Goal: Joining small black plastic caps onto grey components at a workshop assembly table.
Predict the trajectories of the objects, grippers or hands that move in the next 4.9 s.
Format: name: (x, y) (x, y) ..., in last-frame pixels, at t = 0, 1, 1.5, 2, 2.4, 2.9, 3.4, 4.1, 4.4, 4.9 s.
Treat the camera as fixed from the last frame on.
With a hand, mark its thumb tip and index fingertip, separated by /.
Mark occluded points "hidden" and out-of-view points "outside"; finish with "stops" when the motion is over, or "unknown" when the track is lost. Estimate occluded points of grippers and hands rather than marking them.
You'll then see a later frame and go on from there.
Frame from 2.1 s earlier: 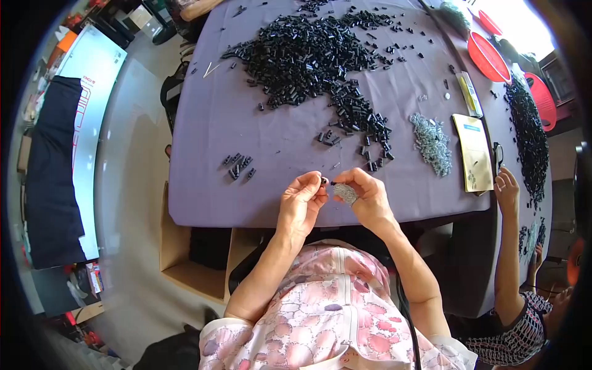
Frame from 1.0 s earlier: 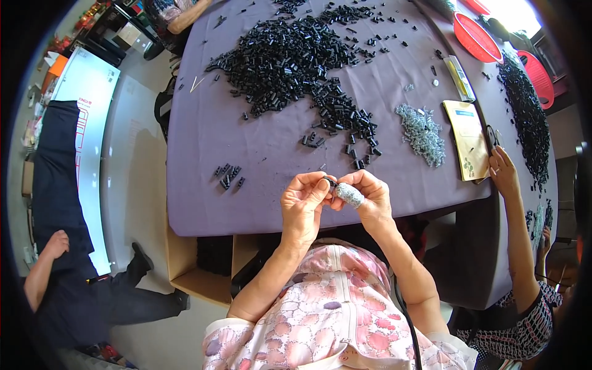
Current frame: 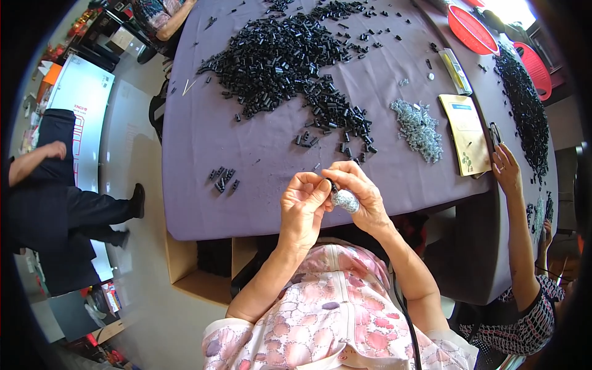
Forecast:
small black plastic tube: (331, 184) (336, 190) (339, 194) (341, 193) (335, 194) (267, 186) (258, 186) (245, 185) stops
small black plastic cap: (334, 190) (339, 198) (343, 201) (344, 201) hidden hidden hidden hidden hidden hidden
small black plastic tube: hidden hidden hidden hidden hidden hidden hidden (323, 149) (325, 168) (323, 177)
left hand: (322, 182)/(319, 177) (325, 187)/(316, 178) (330, 191)/(320, 184) (333, 195)/(323, 185) (326, 197)/(316, 185) (269, 188)/(263, 183) (251, 182)/(248, 178) (323, 155)/(321, 147) (326, 173)/(323, 165) (316, 174)/(317, 169)
right hand: (331, 194)/(324, 176) (328, 214)/(326, 183) (333, 213)/(328, 186) (331, 218)/(331, 190) (331, 206)/(325, 193) (356, 182)/(351, 170) (324, 176)/(325, 170) (351, 191)/(344, 175) (347, 188)/(339, 171) (340, 193)/(333, 179)

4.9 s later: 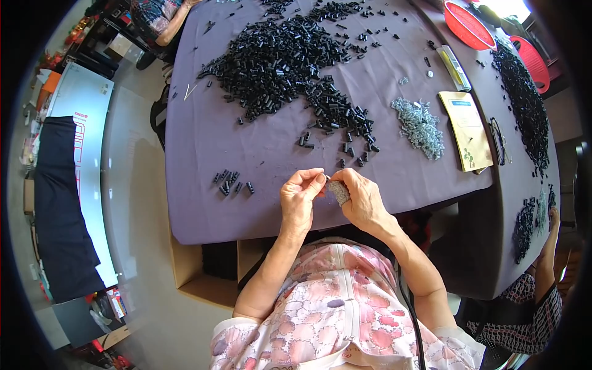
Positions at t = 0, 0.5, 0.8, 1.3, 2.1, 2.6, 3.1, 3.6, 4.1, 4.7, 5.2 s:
small black plastic tube: (327, 178) (321, 178) (316, 176) (319, 173) (326, 175) (328, 176) (329, 179) (326, 178) (334, 190) (341, 193) (344, 192)
small black plastic cap: hidden hidden hidden hidden (335, 179) (335, 179) (333, 182) (330, 182) (338, 198) (347, 201) (350, 200)
left hand: (320, 175)/(321, 170) (313, 176)/(315, 172) (309, 174)/(312, 167) (311, 172)/(313, 166) (319, 177)/(319, 165) (322, 180)/(320, 169) (323, 183)/(321, 170) (321, 182)/(319, 166) (327, 191)/(319, 177) (332, 197)/(324, 181) (335, 199)/(328, 187)
right hand: (344, 192)/(337, 179) (336, 183)/(338, 174) (340, 170)/(334, 160) (337, 139)/(333, 133) (341, 188)/(341, 176) (339, 187)/(340, 178) (339, 189)/(340, 182) (333, 188)/(337, 180) (335, 205)/(326, 181) (340, 210)/(333, 186) (344, 205)/(336, 186)

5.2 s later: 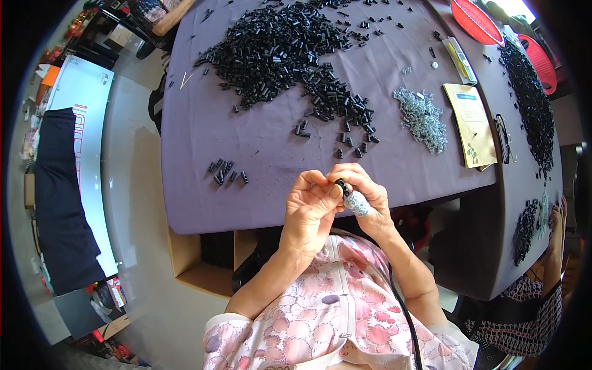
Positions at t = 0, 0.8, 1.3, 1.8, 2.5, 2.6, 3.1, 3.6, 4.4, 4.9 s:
small black plastic tube: (340, 184) (326, 184) (281, 180) hidden hidden hidden hidden hidden hidden hidden
small black plastic tube: hidden hidden hidden hidden hidden hidden hidden (301, 140) (334, 162) (325, 165)
left hand: (330, 190)/(323, 178) (318, 189)/(308, 181) (280, 183)/(277, 176) (243, 178)/(239, 170) (330, 113)/(326, 111) (329, 118)/(325, 116) (310, 136)/(308, 128) (301, 143)/(300, 137) (332, 164)/(332, 158) (324, 168)/(326, 160)
right hand: (340, 198)/(332, 178) (326, 194)/(322, 179) (402, 135)/(399, 126) (406, 139)/(405, 126) (400, 143)/(401, 139) (400, 144)/(400, 140) (401, 149)/(400, 141) (403, 157)/(400, 146) (350, 173)/(342, 158) (331, 169)/(331, 158)

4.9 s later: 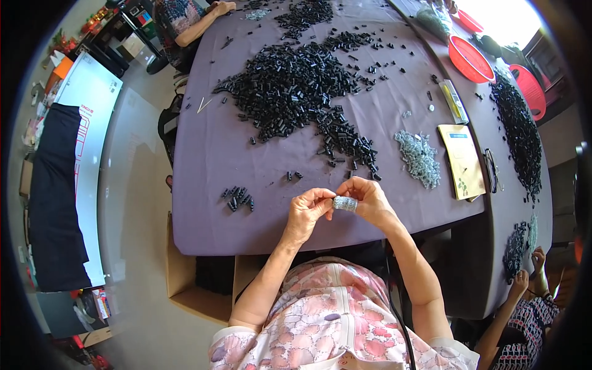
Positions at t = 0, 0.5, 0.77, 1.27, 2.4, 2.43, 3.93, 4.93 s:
small black plastic tube: (332, 199) (329, 191) (329, 189) (327, 190) (343, 198) (343, 198) (345, 208) (345, 207)
small black plastic cap: hidden hidden hidden hidden (351, 200) (351, 200) (348, 215) (348, 214)
left hand: (331, 201)/(333, 195) (325, 194)/(327, 187) (325, 192)/(327, 185) (322, 190)/(327, 184) (338, 198)/(338, 188) (338, 199)/(338, 189) (339, 206)/(331, 189) (340, 206)/(334, 191)
right hand: (337, 202)/(338, 193) (350, 156)/(344, 146) (352, 153)/(344, 145) (351, 178)/(351, 168) (351, 209)/(354, 196) (352, 209)/(355, 195) (354, 220)/(349, 183) (340, 224)/(352, 180)

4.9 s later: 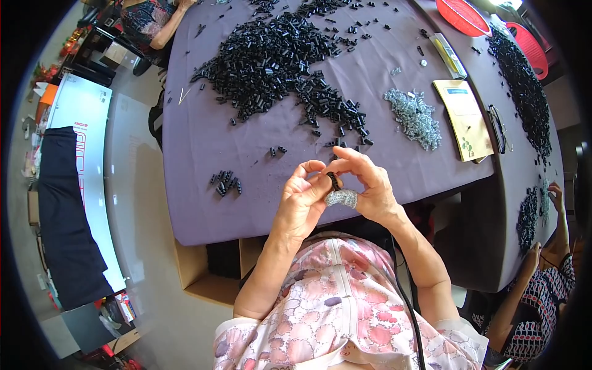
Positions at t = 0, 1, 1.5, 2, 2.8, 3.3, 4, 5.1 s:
left hand: (325, 178)/(319, 162) (327, 184)/(318, 166) (323, 186)/(317, 171) (255, 189)/(252, 185) (272, 167)/(267, 159) (306, 134)/(305, 127) (290, 137)/(291, 132) (318, 166)/(317, 152)
right hand: (329, 198)/(334, 148) (334, 194)/(335, 163) (328, 201)/(327, 168) (400, 139)/(399, 126) (403, 145)/(399, 134) (400, 152)/(396, 139) (399, 154)/(395, 138) (345, 167)/(344, 159)

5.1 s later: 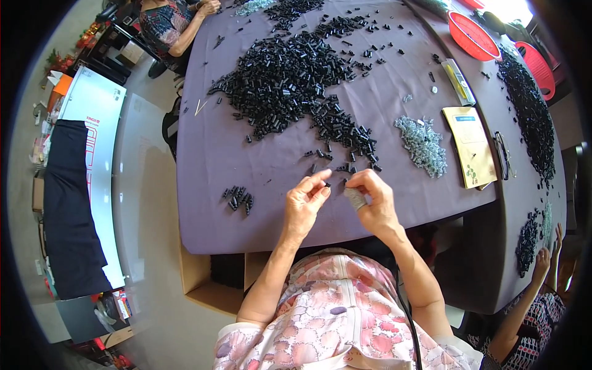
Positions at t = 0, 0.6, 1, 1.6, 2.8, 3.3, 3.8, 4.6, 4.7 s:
small black plastic tube: (327, 185) (327, 191) (316, 188) (313, 183) (319, 188) (320, 186) (321, 187) stops
left hand: (329, 188)/(328, 175) (321, 188)/(323, 182) (311, 184)/(313, 180) (305, 183)/(308, 177) (312, 188)/(315, 179) (316, 190)/(315, 179) (316, 189)/(316, 178) (319, 191)/(319, 185) (319, 191)/(318, 184)
right hand: (354, 191)/(354, 184) (337, 201)/(336, 189) (336, 181)/(333, 172) (334, 141)/(333, 140) (330, 196)/(328, 189) (328, 194)/(329, 189) (329, 192)/(332, 189) (333, 200)/(332, 193) (334, 200)/(332, 191)

